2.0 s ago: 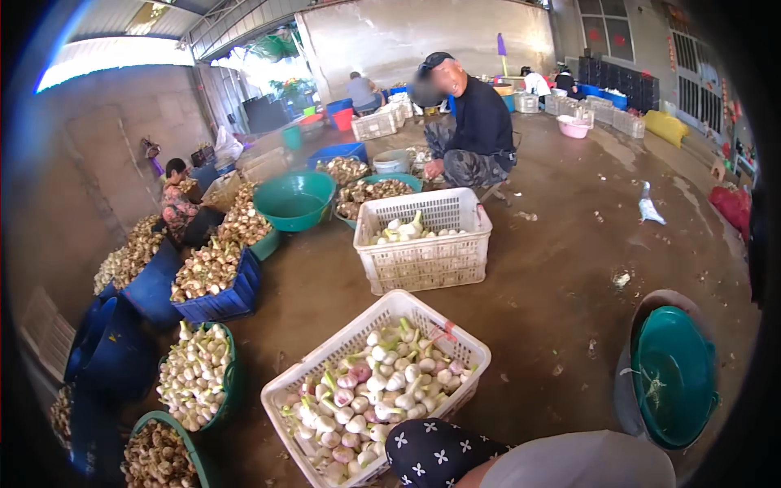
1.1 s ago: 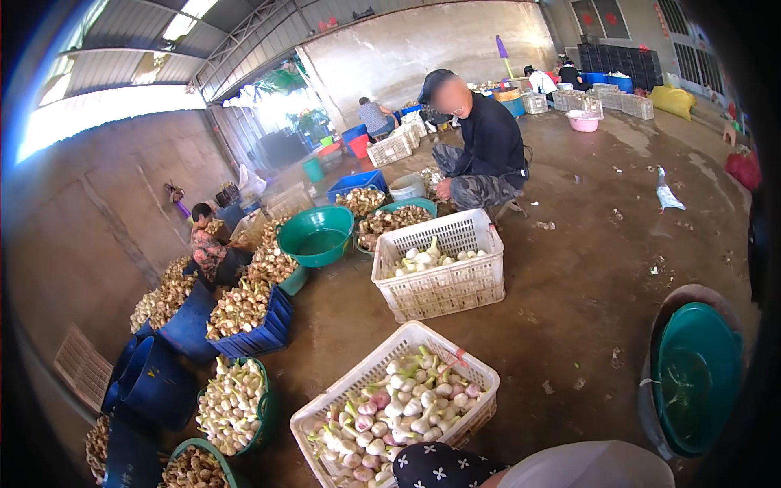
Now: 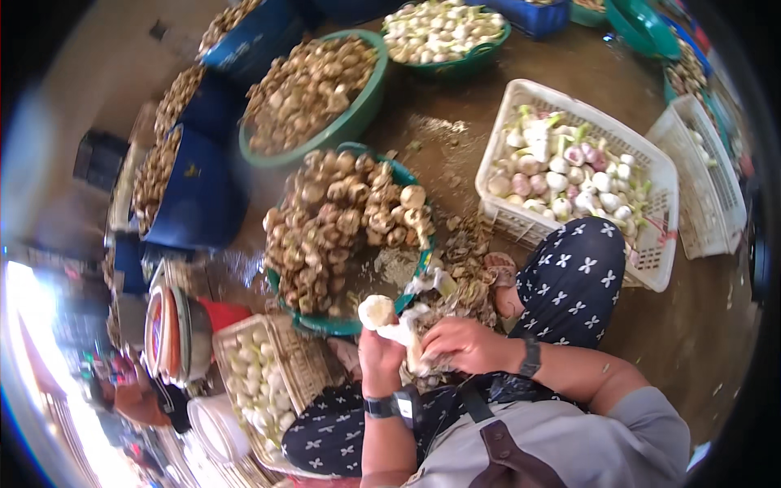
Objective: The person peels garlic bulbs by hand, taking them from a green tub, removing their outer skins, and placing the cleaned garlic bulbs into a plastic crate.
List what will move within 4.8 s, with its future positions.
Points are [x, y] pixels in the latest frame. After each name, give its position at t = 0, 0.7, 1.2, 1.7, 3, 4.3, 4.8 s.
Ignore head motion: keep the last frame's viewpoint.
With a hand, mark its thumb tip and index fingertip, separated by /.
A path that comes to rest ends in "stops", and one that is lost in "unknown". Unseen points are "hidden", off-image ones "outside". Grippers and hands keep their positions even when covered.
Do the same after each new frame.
left hand: [370, 310]/[381, 302] [307, 319]/[321, 314] [404, 256]/[402, 251] [418, 270]/[421, 259] [424, 301]/[422, 285] [441, 292]/[440, 280] [436, 291]/[438, 282]
right hand: [435, 351]/[431, 345] [665, 166]/[665, 140] [738, 232]/[734, 211] [389, 329]/[391, 326] [390, 329]/[387, 327] [409, 304]/[400, 290] [415, 307]/[405, 298]

